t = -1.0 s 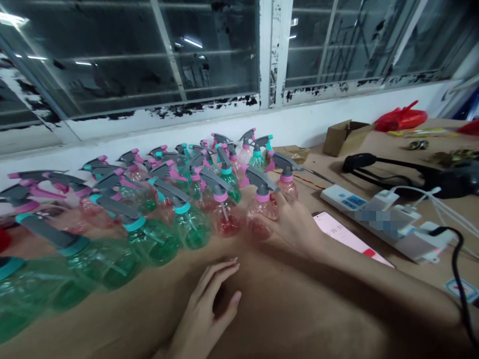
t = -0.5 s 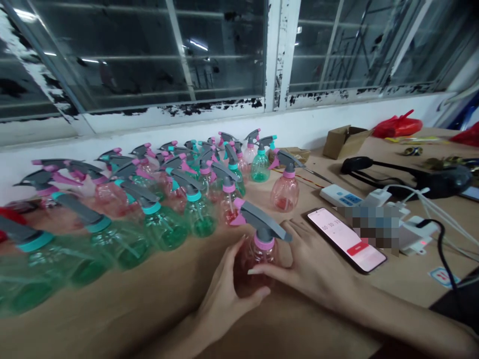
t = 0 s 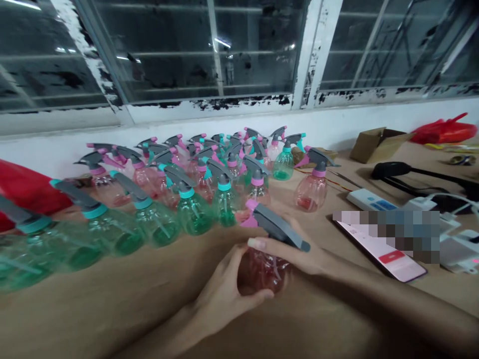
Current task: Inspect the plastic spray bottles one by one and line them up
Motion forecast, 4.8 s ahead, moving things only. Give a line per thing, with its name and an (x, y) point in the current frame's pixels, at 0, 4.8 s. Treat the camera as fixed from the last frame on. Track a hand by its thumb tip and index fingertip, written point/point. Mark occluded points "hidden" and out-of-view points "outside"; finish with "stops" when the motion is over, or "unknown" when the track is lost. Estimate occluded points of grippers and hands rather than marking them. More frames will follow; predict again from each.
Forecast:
pink spray bottle with grey trigger head: (269, 255) (267, 229)
left hand: (269, 294)/(256, 244) (247, 286)/(245, 252)
right hand: (252, 243)/(243, 221) (259, 213)/(247, 216)

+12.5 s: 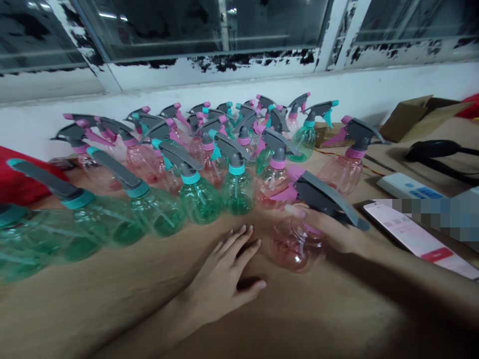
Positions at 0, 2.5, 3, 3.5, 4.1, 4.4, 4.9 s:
pink spray bottle with grey trigger head: hidden hidden (304, 231) (307, 235) (324, 212) (325, 187) (312, 170)

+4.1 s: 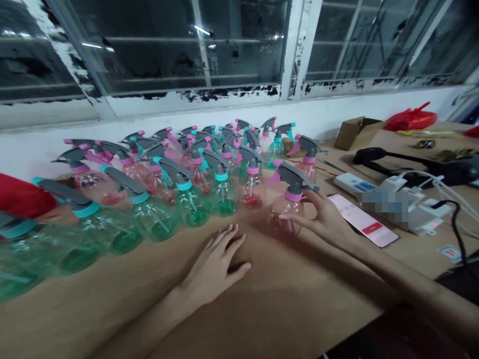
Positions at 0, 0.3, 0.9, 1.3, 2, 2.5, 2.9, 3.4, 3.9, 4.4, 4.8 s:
pink spray bottle with grey trigger head: (289, 204) (290, 187) (280, 175) stops
pink spray bottle with grey trigger head: (307, 168) (307, 168) (307, 168) (307, 168) (304, 166) (327, 191) (256, 229) (230, 249) (238, 248) (246, 224) (246, 223)
left hand: (248, 265)/(244, 237) (255, 256)/(251, 234) (270, 248)/(269, 229) (276, 242)/(275, 224) (280, 235)/(283, 220) (287, 238)/(288, 214) (265, 260)/(241, 219) (242, 291)/(223, 235) (247, 294)/(233, 232) (231, 280)/(225, 239) (231, 278)/(227, 241)
right hand: (285, 217)/(290, 197) (288, 192)/(292, 176) (281, 178)/(285, 162) (295, 172)/(295, 162) (310, 150)/(307, 154) (332, 169)/(331, 170) (262, 215)/(264, 211) (211, 266)/(192, 221) (208, 239)/(197, 231) (228, 210)/(222, 209) (227, 210)/(219, 205)

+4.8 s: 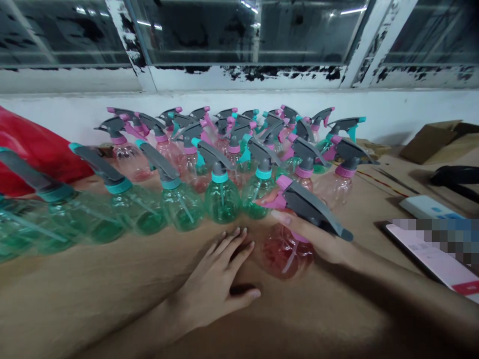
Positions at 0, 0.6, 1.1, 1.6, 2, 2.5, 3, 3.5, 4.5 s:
right hand: (275, 217)/(262, 207) (274, 220)/(261, 208) (281, 215)/(280, 224) (279, 221)/(262, 209) (281, 221)/(266, 206) (279, 221)/(270, 213) (280, 220)/(269, 209) (280, 220)/(267, 209) (282, 218)/(270, 213)

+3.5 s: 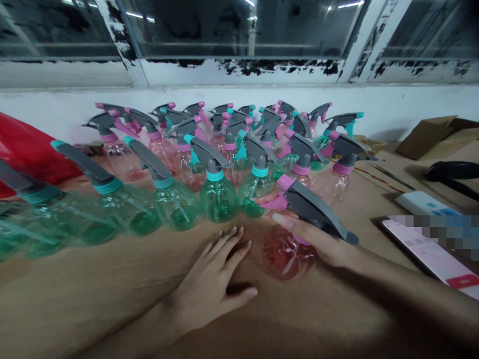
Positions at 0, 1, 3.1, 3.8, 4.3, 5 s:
right hand: (276, 220)/(263, 209) (278, 218)/(267, 213) (274, 220)/(260, 207) (276, 222)/(260, 202) (283, 220)/(267, 220) (279, 221)/(267, 215)

